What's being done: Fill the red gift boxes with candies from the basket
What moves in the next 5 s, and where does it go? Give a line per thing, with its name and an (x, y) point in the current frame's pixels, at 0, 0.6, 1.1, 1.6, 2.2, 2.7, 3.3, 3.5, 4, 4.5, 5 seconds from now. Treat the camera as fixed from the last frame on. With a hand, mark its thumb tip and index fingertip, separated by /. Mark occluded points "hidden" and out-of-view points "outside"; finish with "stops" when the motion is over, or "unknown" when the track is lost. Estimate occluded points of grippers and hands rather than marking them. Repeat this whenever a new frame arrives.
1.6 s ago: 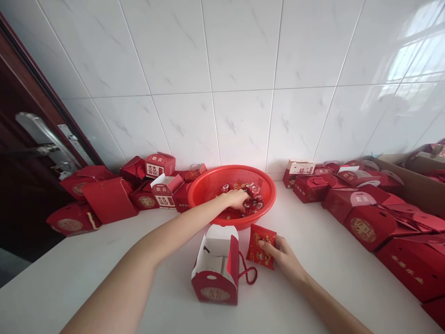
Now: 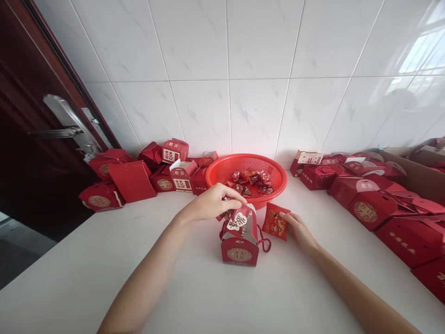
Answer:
red gift box with gold emblem and cord handles: (240, 241) (240, 241) (240, 241) (240, 241) (240, 241) (249, 243) (251, 254) (251, 251) (257, 247) (254, 249) (252, 250)
red and gold snack packet: (276, 221) (276, 221) (276, 221) (276, 221) (277, 222) (287, 200) (256, 222) (258, 237) (267, 235) (263, 220) (255, 235)
handful of wrapped candies: (236, 218) (240, 209) (237, 204) (240, 220) (245, 232) (245, 232) (245, 232) (245, 232) (245, 232) (245, 232) hidden
left hand: (242, 204)/(247, 207) (240, 200)/(246, 194) (240, 197)/(249, 193) (248, 209)/(255, 195) (237, 205)/(239, 206) (232, 217)/(244, 217) (236, 221)/(242, 230) (234, 216)/(245, 219) (243, 207)/(254, 211) (240, 213)/(250, 215) (235, 213)/(248, 212)
right hand: (278, 210)/(272, 216) (277, 211)/(272, 217) (277, 211)/(272, 217) (277, 211)/(271, 217) (278, 211)/(272, 218) (292, 194)/(284, 195) (263, 218)/(250, 220) (263, 234)/(250, 239) (275, 225)/(261, 229) (272, 219)/(261, 221) (264, 233)/(259, 232)

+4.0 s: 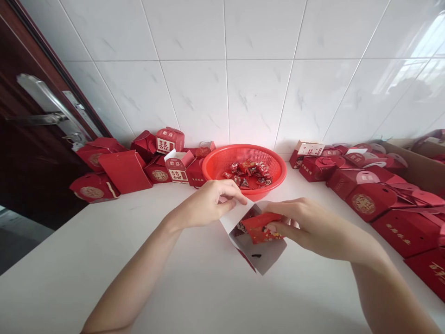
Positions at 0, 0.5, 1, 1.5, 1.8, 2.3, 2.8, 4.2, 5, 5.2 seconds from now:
red gift box with gold emblem and cord handles: (253, 239) (251, 241) (249, 241) (251, 241) (251, 239) (252, 240) (250, 237) (262, 227) (268, 226) (271, 224)
red and gold snack packet: (264, 227) (260, 212) (251, 227) (252, 228) (252, 229) hidden hidden hidden hidden hidden
left hand: (239, 199)/(251, 204) (237, 205)/(247, 207) (232, 205)/(244, 204) (231, 205)/(245, 203) (234, 205)/(245, 203) (256, 226)/(267, 207) (244, 233)/(243, 221) (262, 223)/(261, 208) (249, 189)/(249, 184) (246, 184)/(250, 177)
right hand: (272, 217)/(258, 221) (269, 211)/(258, 213) (261, 225)/(256, 224) (256, 225)/(268, 241) (262, 222)/(264, 231) (269, 217)/(269, 206) (266, 220)/(266, 218) (284, 217)/(289, 221) (317, 207)/(302, 190) (317, 204)/(303, 186)

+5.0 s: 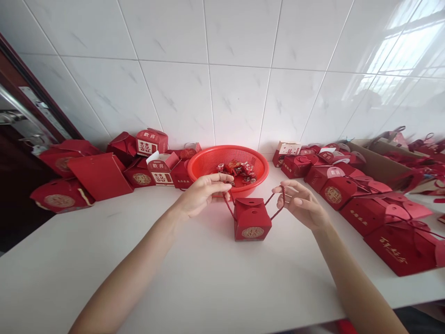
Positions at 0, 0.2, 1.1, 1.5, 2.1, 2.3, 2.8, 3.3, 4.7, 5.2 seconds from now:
red gift box with gold emblem and cord handles: (252, 220) (253, 217) (236, 214) (255, 210) (253, 227) (254, 228) (253, 223) (269, 222) (303, 174) (303, 174)
left hand: (234, 188)/(234, 183) (230, 182)/(234, 176) (238, 193)/(241, 175) (248, 203)/(246, 191) (243, 224)/(245, 221) (245, 223)/(246, 220) (252, 222)/(245, 218) (259, 218)/(256, 201) (275, 308)/(272, 311) (279, 316)/(271, 313)
right hand: (293, 200)/(281, 186) (292, 196)/(281, 182) (237, 183)/(230, 172) (245, 178)/(240, 172) (250, 207)/(243, 205) (255, 211)/(244, 207) (257, 196)/(257, 199) (276, 187)/(284, 192) (278, 187)/(281, 182) (278, 184)/(278, 183)

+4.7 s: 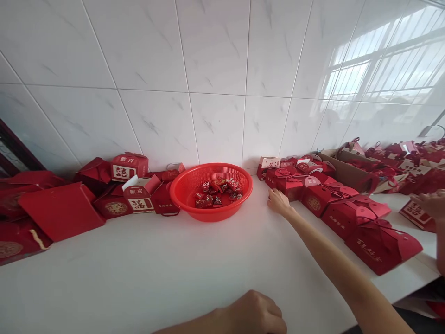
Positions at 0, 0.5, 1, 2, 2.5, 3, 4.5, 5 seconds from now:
red gift box with gold emblem and cord handles: (164, 199) (164, 199) (164, 199) (164, 199) (163, 199) hidden (176, 253) (176, 253)
right hand: (265, 200)/(267, 195) (265, 198)/(264, 197) (256, 204)/(254, 207) (254, 207)/(252, 209) (254, 207)/(250, 209) (254, 207)/(250, 209) (255, 206)/(254, 209) (255, 206)/(254, 209)

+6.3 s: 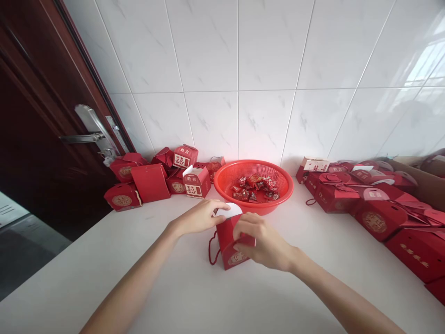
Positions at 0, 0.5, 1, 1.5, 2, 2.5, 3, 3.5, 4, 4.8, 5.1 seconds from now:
left hand: (225, 217)/(234, 209) (239, 225)/(230, 219) (236, 218)/(228, 233) (240, 219)/(229, 237) (241, 216)/(234, 224) (230, 240)/(239, 220) (224, 252)/(237, 210) (226, 238)/(234, 205) (248, 197)/(251, 191) (244, 184)/(253, 185) (242, 185)/(251, 187)
right hand: (237, 245)/(237, 247) (233, 265)/(240, 272) (235, 254)/(245, 265) (237, 254)/(247, 261) (239, 254)/(249, 263) (256, 250)/(261, 237) (255, 246)/(261, 230) (262, 231)/(264, 222) (297, 185)/(297, 198) (286, 196)/(288, 205) (285, 196)/(288, 205)

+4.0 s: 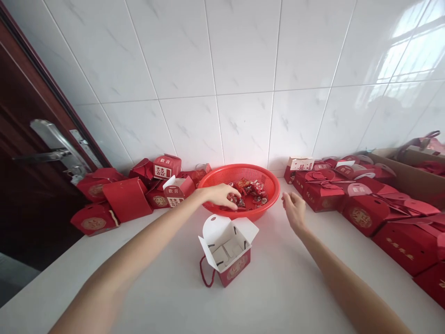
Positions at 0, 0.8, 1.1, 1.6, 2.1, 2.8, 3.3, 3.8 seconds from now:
left hand: (234, 205)/(238, 198) (232, 190)/(242, 189) (230, 192)/(239, 192) (239, 189)/(245, 190) (245, 181)/(253, 178) (246, 187)/(251, 185) unknown
right hand: (283, 187)/(285, 200) (275, 199)/(277, 208) (274, 199)/(277, 208) (274, 198)/(276, 208) (282, 182)/(281, 186) (266, 169)/(267, 173) stops

